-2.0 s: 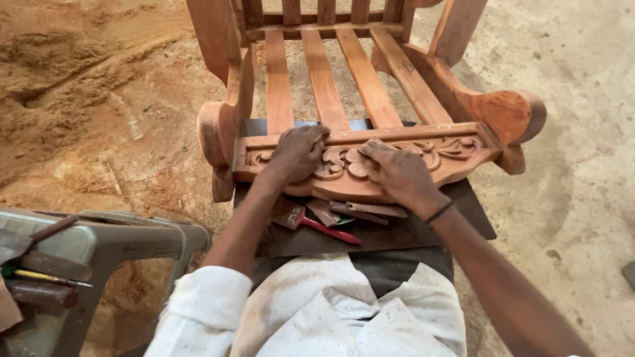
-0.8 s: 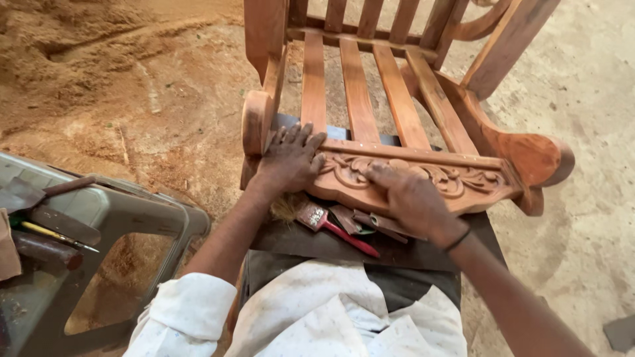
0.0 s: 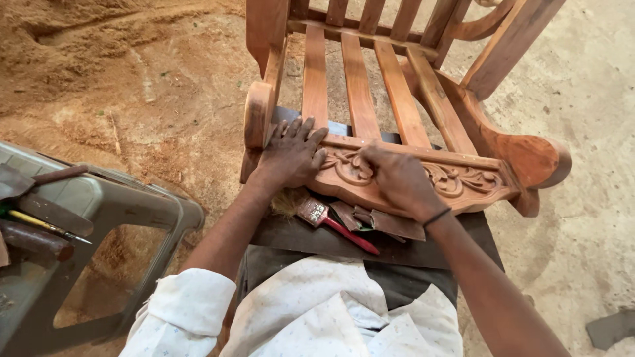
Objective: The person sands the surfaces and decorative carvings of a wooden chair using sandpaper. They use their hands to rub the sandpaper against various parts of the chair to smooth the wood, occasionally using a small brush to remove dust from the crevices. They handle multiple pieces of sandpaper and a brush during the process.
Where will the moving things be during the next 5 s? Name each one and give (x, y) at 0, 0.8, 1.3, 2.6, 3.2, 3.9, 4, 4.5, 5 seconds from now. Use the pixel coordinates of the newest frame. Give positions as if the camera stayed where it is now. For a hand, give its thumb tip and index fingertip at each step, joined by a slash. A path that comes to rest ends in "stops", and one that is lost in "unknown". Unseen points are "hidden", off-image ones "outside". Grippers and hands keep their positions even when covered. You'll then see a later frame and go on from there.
small folded brown sandpaper piece: hidden (379, 148) (392, 151) (415, 151) (399, 172) (425, 173) (408, 188) (417, 186) (421, 165)
right hand: (370, 167)/(361, 163) (379, 169)/(368, 154) (391, 175)/(380, 157) (414, 173)/(399, 163) (422, 191)/(402, 173) (432, 194)/(411, 178) (424, 201)/(407, 180) (428, 198)/(412, 175) (432, 187)/(421, 167)

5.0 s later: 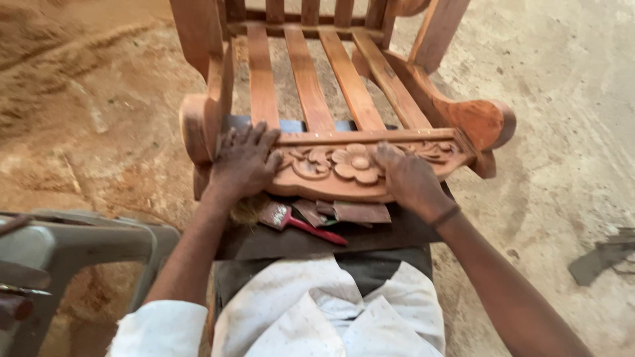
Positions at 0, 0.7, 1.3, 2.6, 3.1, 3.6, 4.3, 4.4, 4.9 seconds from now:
small folded brown sandpaper piece: (380, 148) (384, 160) (361, 146) (361, 144) (359, 142) (365, 147) (381, 154) (371, 141) (347, 167)
right hand: (394, 168)/(380, 149) (401, 176)/(376, 159) (383, 161)/(360, 150) (373, 157)/(352, 148) (373, 159)/(352, 151) (383, 161)/(357, 153) (404, 164)/(377, 156) (390, 158)/(362, 150) (348, 206)/(352, 172)

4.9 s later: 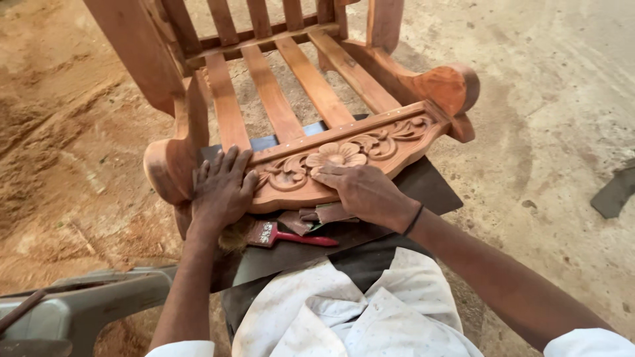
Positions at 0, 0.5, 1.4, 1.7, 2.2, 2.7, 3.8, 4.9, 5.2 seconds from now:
small folded brown sandpaper piece: (319, 173) (306, 164) (317, 169) (319, 163) (317, 173) (325, 164) (321, 157) (311, 162) (336, 155)
right hand: (329, 211)/(327, 176) (319, 186)/(299, 168) (334, 185)/(317, 176) (338, 179)/(314, 171) (319, 192)/(313, 176) (324, 182)/(318, 164) (326, 169)/(318, 157) (319, 178)/(312, 163) (341, 174)/(333, 171)

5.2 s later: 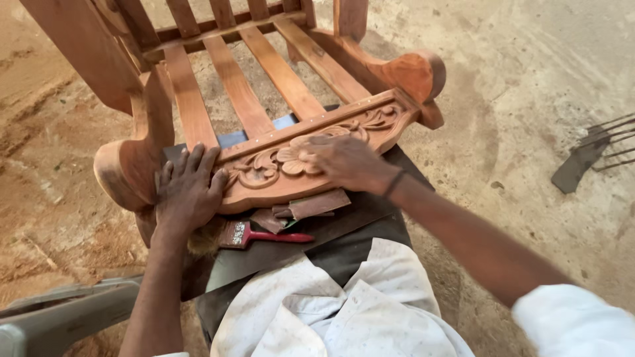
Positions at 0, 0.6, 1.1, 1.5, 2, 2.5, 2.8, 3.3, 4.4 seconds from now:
small folded brown sandpaper piece: (309, 147) (311, 159) (296, 139) (283, 147) (304, 161) (308, 139) (269, 145) (71, 177) (82, 170)
left hand: (221, 171)/(212, 145) (221, 171)/(210, 146) (225, 170)/(215, 146) (226, 168)/(215, 144) (225, 168)/(213, 143) (227, 167)/(217, 141) (194, 181)/(187, 152) (148, 205)/(109, 186) (154, 198)/(118, 178)
right hand: (315, 167)/(307, 163) (313, 173)/(301, 164) (303, 165)/(293, 147) (303, 164)/(285, 153) (313, 167)/(296, 163) (312, 152)/(293, 145) (277, 154)/(266, 150) (79, 189)/(68, 173) (70, 170)/(79, 163)

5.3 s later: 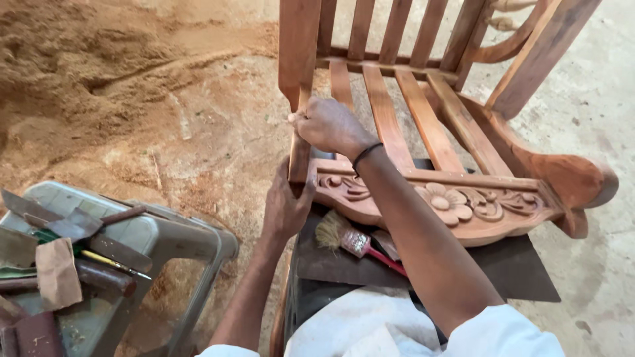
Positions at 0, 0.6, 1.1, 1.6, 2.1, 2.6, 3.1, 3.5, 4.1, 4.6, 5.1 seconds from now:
small folded brown sandpaper piece: (296, 119) (299, 120) (298, 128) (298, 128) (300, 138) (303, 139) (310, 130) (312, 123) (314, 148) (311, 132) (307, 127)
right hand: (291, 125)/(311, 136) (297, 125)/(308, 131) (301, 131)/(306, 145) (297, 142)/(298, 134) (288, 168)/(279, 141) (314, 171)/(304, 149) (316, 136)/(304, 131) (317, 127)/(302, 126) (319, 152)/(314, 130) (325, 151)/(319, 140) (313, 130)/(305, 122)

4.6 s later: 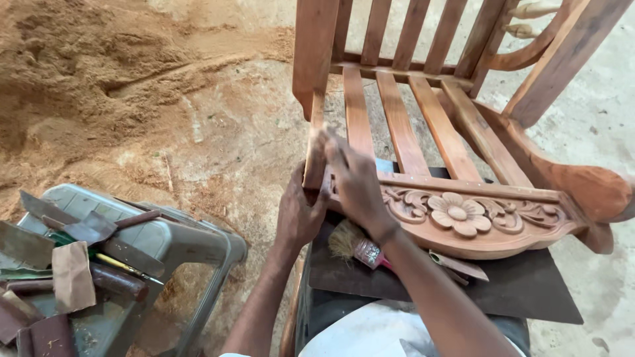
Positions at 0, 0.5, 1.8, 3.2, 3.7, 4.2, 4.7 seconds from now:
small folded brown sandpaper piece: (323, 137) (319, 132) (317, 141) (326, 145) (337, 139) (322, 154) (316, 143)
left hand: (327, 193)/(305, 166) (329, 193)/(304, 167) (327, 189)/(301, 163) (323, 189)/(308, 163) (324, 195)/(306, 168) (302, 174)/(302, 158) (307, 173)/(304, 154)
right hand: (337, 156)/(330, 145) (326, 135)/(318, 127) (319, 173)/(320, 148) (331, 139)/(325, 154) (336, 137)/(322, 144) (345, 149)/(329, 157) (345, 162)/(344, 169)

